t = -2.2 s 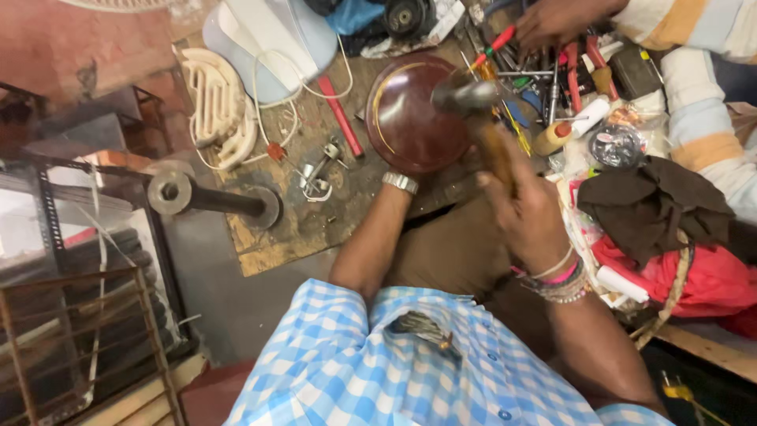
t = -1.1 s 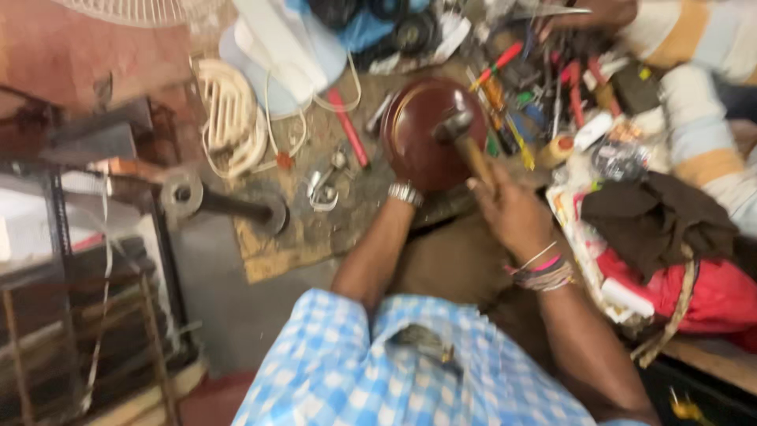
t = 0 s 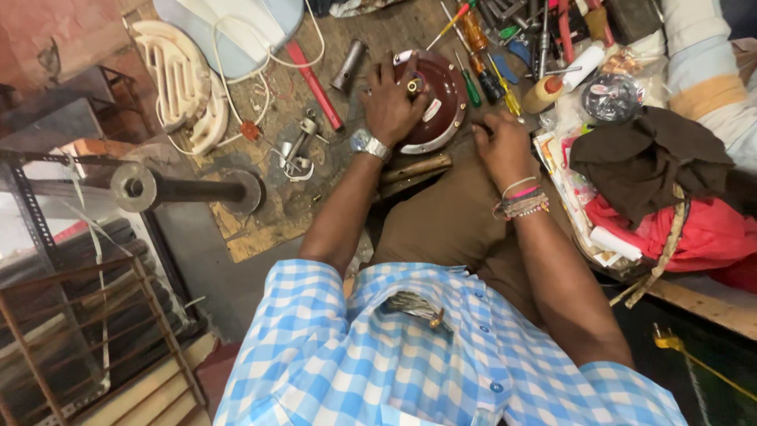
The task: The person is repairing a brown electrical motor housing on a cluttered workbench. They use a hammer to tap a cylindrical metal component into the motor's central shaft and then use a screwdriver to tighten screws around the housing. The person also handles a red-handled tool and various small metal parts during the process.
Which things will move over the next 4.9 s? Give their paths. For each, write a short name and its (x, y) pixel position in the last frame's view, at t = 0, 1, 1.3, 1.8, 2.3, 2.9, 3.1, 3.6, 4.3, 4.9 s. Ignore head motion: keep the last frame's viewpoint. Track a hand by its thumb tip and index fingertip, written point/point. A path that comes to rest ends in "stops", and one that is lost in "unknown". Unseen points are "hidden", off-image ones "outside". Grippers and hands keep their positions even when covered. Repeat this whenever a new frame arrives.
left hand: (430, 95)/(413, 53) (266, 137)/(259, 126) (311, 197)/(296, 197) (313, 203)/(306, 201) (359, 120)/(353, 118) (364, 96)/(366, 92) (366, 95)/(366, 95) (360, 90)/(356, 87) (288, 188)/(277, 180) (297, 185)/(286, 183)
right hand: (475, 131)/(481, 125) (451, 82)/(461, 60) (470, 91)/(469, 67) (416, 114)/(422, 74) (413, 104)/(418, 92) (457, 71)/(470, 55) (457, 73)/(469, 59) (456, 77)/(470, 61) (458, 79)/(469, 64) (455, 82)/(461, 72)

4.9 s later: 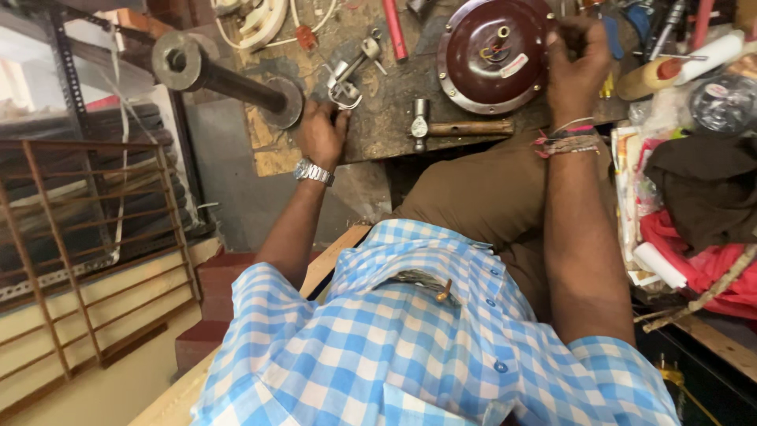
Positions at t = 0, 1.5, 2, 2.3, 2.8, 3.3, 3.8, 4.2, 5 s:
left hand: (345, 114)/(335, 109) (519, 63)/outside (525, 44)/outside (523, 45)/outside (524, 46)/outside (527, 44)/outside (443, 71)/(440, 53) (482, 106)/(474, 97) (481, 103)/(475, 94)
right hand: (551, 36)/(562, 25) (580, 75)/(586, 59) (578, 48)/(585, 36) (571, 46)/(577, 40) (568, 55)/(567, 44) (573, 46)/(578, 28) (559, 47)/(568, 38) stops

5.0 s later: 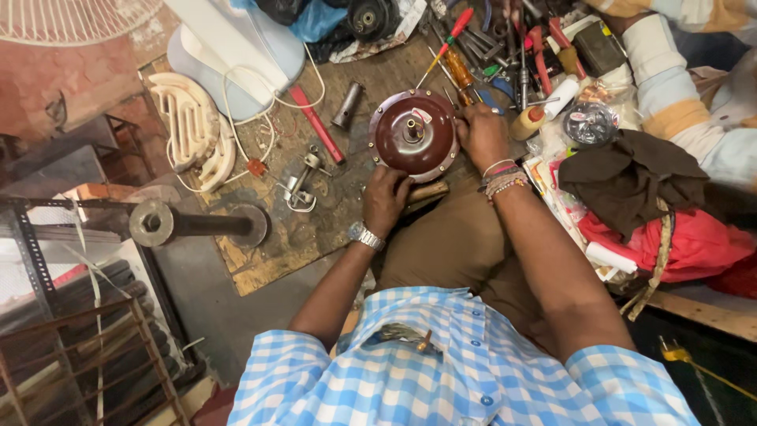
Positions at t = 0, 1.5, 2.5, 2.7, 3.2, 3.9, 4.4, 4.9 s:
left hand: (410, 180)/(403, 175) (409, 179)/(404, 173) (410, 176)/(399, 175) (408, 178)/(400, 173) (411, 176)/(399, 176) (413, 175)/(399, 175) (408, 179)/(403, 173) (425, 153)/(405, 89)
right hand: (457, 121)/(459, 114) (456, 123)/(461, 111) (455, 122)/(459, 113) (454, 123)/(459, 113) (455, 124)/(460, 115) (455, 125)/(460, 114) (455, 124)/(461, 115) (455, 140)/(461, 126)

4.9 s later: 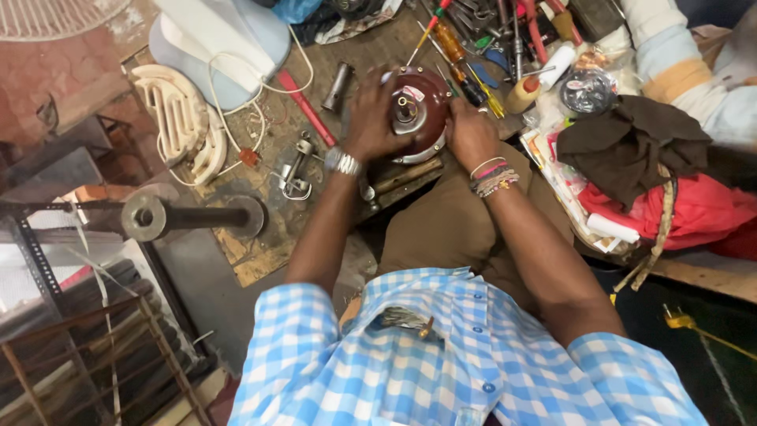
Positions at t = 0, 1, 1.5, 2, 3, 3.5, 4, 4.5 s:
left hand: (416, 135)/(391, 70) (412, 106)/(395, 76) (412, 105)/(396, 73) (410, 110)/(395, 76) (410, 107)/(395, 74) (413, 102)/(397, 71) (417, 111)/(399, 79) (422, 104)/(405, 74)
right hand: (446, 120)/(451, 105) (437, 130)/(443, 123) (440, 131)/(441, 121) (441, 131)/(446, 125) (511, 83)/(517, 62) outside outside (558, 35)/(571, 4)

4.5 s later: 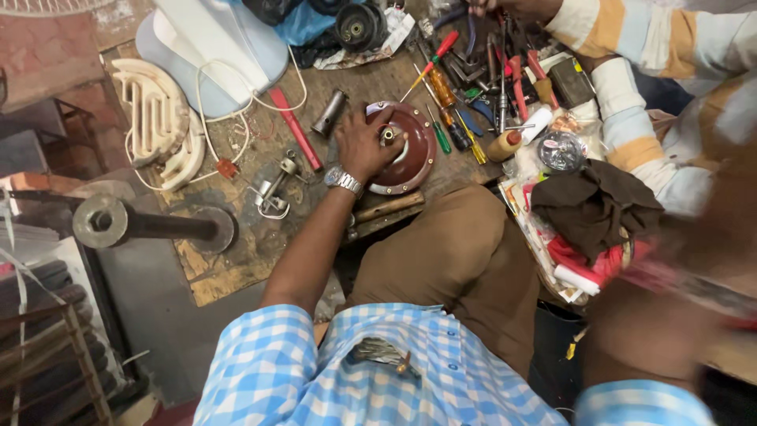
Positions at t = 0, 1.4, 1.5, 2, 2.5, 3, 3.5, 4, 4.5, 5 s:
black-handled screwdriver: (450, 122) (450, 122) (450, 122) (450, 122) (450, 122) (450, 122) (451, 120) (492, 146) (486, 137) (478, 137)
right hand: (535, 105)/(550, 79) (431, 172)/(430, 161) (430, 171)/(431, 160) (430, 166)/(437, 153) (438, 167)/(442, 156) (433, 169)/(437, 163) (459, 138)/(459, 130) (482, 150)/(501, 121) (481, 139)/(509, 98) (475, 130)/(505, 94)

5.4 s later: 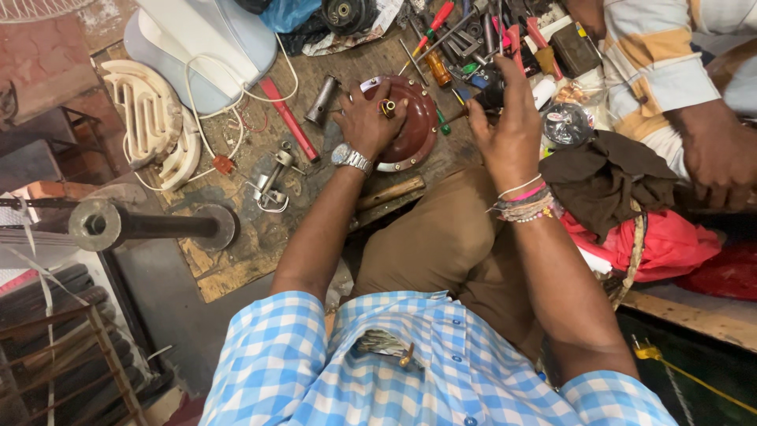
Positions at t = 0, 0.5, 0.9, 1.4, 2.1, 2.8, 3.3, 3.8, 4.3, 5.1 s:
black-handled screwdriver: (471, 108) (475, 101) (451, 99) (451, 98) (451, 100) (448, 97) (445, 96) stops
right hand: (472, 101)/(502, 56) (480, 87)/(518, 40) (447, 107)/(445, 55) (444, 104)/(448, 61) (440, 107)/(451, 61) (454, 117)/(441, 71) (441, 111)/(438, 65) (439, 116)/(443, 64) (434, 117)/(432, 69) (437, 111)/(438, 60)

